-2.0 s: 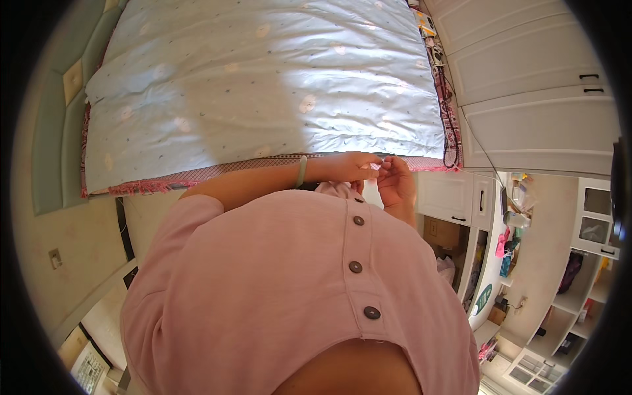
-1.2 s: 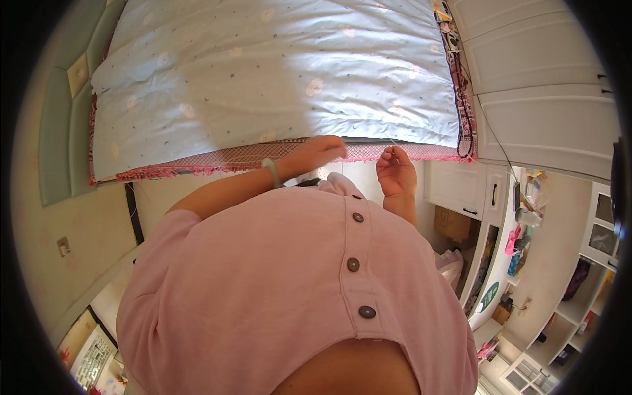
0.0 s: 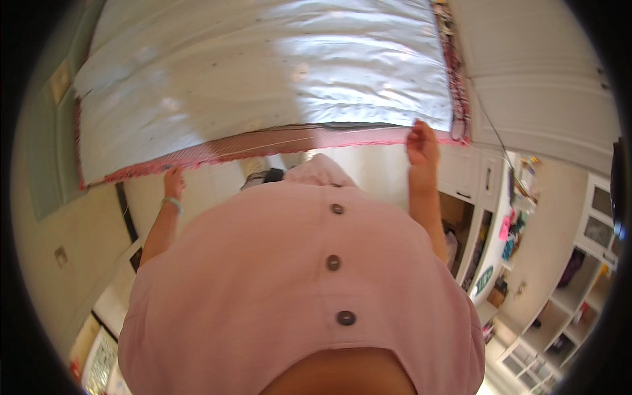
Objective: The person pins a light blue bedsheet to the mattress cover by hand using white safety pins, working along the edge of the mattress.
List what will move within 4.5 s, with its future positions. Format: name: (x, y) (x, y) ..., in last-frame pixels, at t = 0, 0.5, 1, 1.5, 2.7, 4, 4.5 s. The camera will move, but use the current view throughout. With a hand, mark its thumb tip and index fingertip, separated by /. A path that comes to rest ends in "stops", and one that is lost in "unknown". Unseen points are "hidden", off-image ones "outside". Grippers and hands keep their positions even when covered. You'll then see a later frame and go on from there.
light blue patterned quilt: (262, 49) (262, 49) (262, 49) (262, 49) (262, 49) (276, 62) (280, 76)
sewing needle with white thread: (416, 119) (468, 87) (453, 92) (408, 86) (352, 107) (322, 91) (308, 102)
left hand: (180, 166)/(178, 173) (144, 29)/(146, 31) outside (175, 178)/(171, 177) (246, 141)/(243, 129) (266, 123)/(267, 123) (285, 109)/(284, 108)
right hand: (420, 122)/(421, 121) (489, 102)/(486, 102) (462, 97)/(462, 97) (420, 87)/(418, 86) (357, 112)/(352, 102) (323, 93)/(322, 94) (310, 102)/(310, 103)

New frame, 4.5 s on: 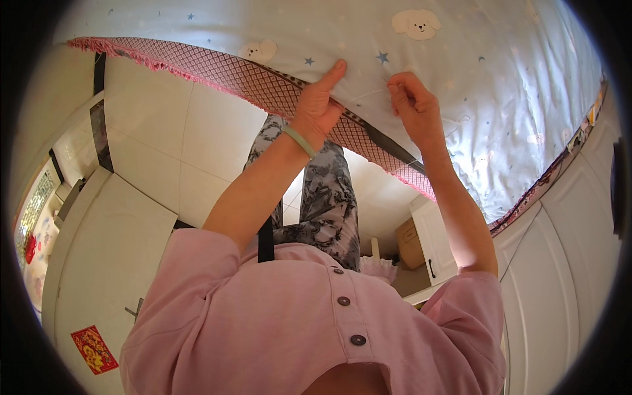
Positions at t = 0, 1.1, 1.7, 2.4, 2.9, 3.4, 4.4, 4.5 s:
light blue patterned quilt: (405, 49) (412, 53) (411, 46) (415, 37) (410, 29) (404, 22) outside outside
sewing needle with white thread: (389, 85) (380, 91) (371, 86) (372, 87) (372, 88) (369, 80) outside outside
left hand: (344, 63)/(344, 56) (343, 65)/(341, 56) (346, 67)/(335, 56) (339, 62)/(339, 58) (340, 63)/(352, 62) (346, 66)/(354, 63) (319, 54)/(325, 47) (307, 48)/(313, 41)
right hand: (392, 88)/(391, 89) (393, 98)/(386, 90) (382, 89)/(375, 83) (377, 88)/(377, 87) (377, 88)/(376, 88) (357, 76)/(373, 73) unknown

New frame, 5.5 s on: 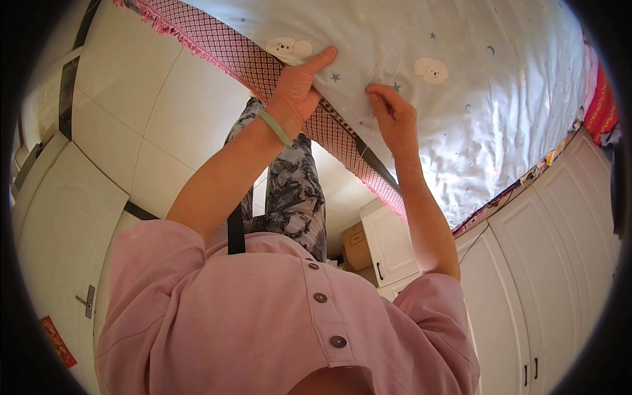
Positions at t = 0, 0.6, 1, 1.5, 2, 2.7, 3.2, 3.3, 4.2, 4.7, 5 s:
light blue patterned quilt: (449, 64) (449, 64) (447, 57) (449, 57) (446, 49) (443, 46) (445, 45) (451, 46) (434, 29) (449, 32) (451, 35)
sewing needle with white thread: (367, 89) (360, 84) (354, 78) (354, 83) (358, 84) (361, 78) (355, 71) (342, 61) outside (360, 62) (352, 65)
left hand: (335, 51)/(329, 41) (337, 54)/(328, 43) (340, 57)/(328, 44) (332, 54)/(327, 45) (330, 53)/(333, 51) (339, 56)/(345, 56) (340, 57)/(344, 56) (341, 58)/(343, 56) (310, 32)/(318, 29) (315, 31)/(310, 19) (306, 33)/(300, 20)
right hand: (374, 97)/(372, 92) (371, 91)/(366, 84) (359, 78)/(357, 78) (358, 85)/(358, 85) (363, 89)/(362, 89) (344, 69)/(366, 77) (345, 69)/(356, 57) (348, 70)/(349, 58) outside (363, 68)/(362, 67) (358, 69)/(357, 65)

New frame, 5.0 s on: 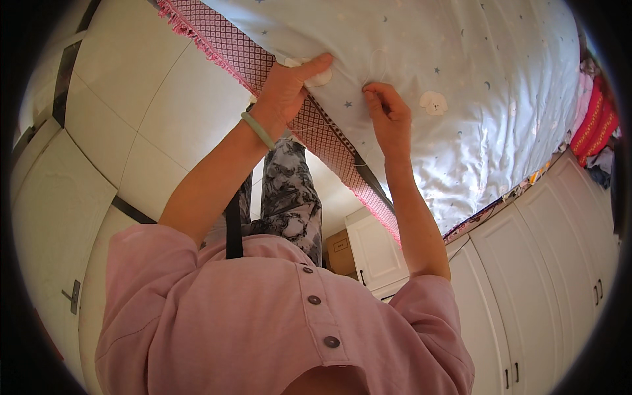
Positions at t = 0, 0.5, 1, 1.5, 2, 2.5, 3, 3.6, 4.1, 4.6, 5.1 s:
light blue patterned quilt: (454, 74) (453, 76) (451, 72) (452, 67) (448, 62) (447, 60) (443, 55) (462, 38) (478, 25) (474, 32) outside
sewing needle with white thread: (363, 89) (357, 84) (350, 72) (357, 80) (361, 70) (356, 74) (352, 70) (341, 48) outside outside outside
left hand: (330, 57)/(323, 41) (329, 55)/(320, 40) (333, 58)/(322, 40) (328, 51)/(331, 45) (331, 52)/(336, 49) (332, 52)/(336, 52) (333, 54)/(336, 50) (337, 50)/(339, 44) (342, 54)/(343, 54) (342, 56)/(345, 61) (335, 56)/(335, 54)
right hand: (369, 93)/(368, 89) (366, 90)/(363, 85) (353, 72)/(351, 70) (361, 82)/(361, 83) (359, 77)/(360, 79) (338, 67)/(359, 73) (340, 67)/(353, 56) (344, 40)/(345, 39) outside unknown

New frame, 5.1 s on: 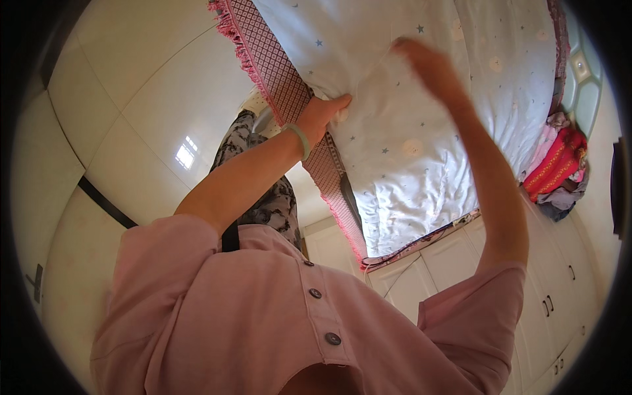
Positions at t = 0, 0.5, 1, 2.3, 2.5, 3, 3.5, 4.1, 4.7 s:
light blue patterned quilt: (459, 79) (449, 95) (445, 96) (451, 72) (439, 96) (431, 80) (437, 89) (449, 84) (400, 132)
sewing needle with white thread: (394, 45) (364, 116) hidden (344, 38) (346, 50) (350, 82) (353, 106) (348, 55) (425, 221)
left hand: (352, 98)/(347, 93) (353, 97)/(350, 92) (348, 91)/(345, 88) (348, 92)/(345, 87) (349, 92)/(344, 84) (345, 90)/(343, 88) (350, 93)/(346, 86) (346, 91)/(343, 81) (335, 90)/(332, 82)
right hand: (421, 60)/(404, 46) (373, 116)/(366, 118) outside (349, 26)/(341, 22) outside (435, 35)/(426, 22) (362, 103)/(360, 109) (335, 29)/(327, 31) (423, 220)/(420, 219)

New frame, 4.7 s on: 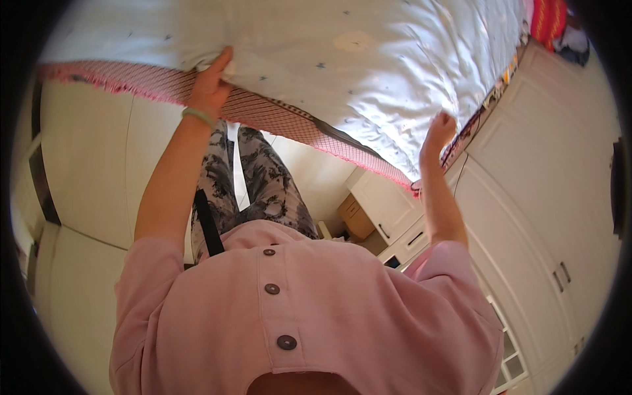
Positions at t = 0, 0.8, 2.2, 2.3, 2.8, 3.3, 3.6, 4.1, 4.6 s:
light blue patterned quilt: (336, 35) (318, 44) outside outside outside outside outside outside outside
sewing needle with white thread: (442, 113) (408, 163) (225, 58) (155, 58) hidden hidden outside outside (203, 67)
left hand: (229, 51)/(228, 45) (194, 44)/(200, 43) (114, 45)/(122, 40) (111, 48)/(117, 41) (101, 53)/(113, 44) (72, 46)/(73, 42) (69, 57)/(75, 49) (110, 82)/(118, 79) outside
right hand: (439, 113)/(436, 114) (410, 161)/(404, 156) (233, 76)/(224, 62) (168, 77)/(154, 63) unknown

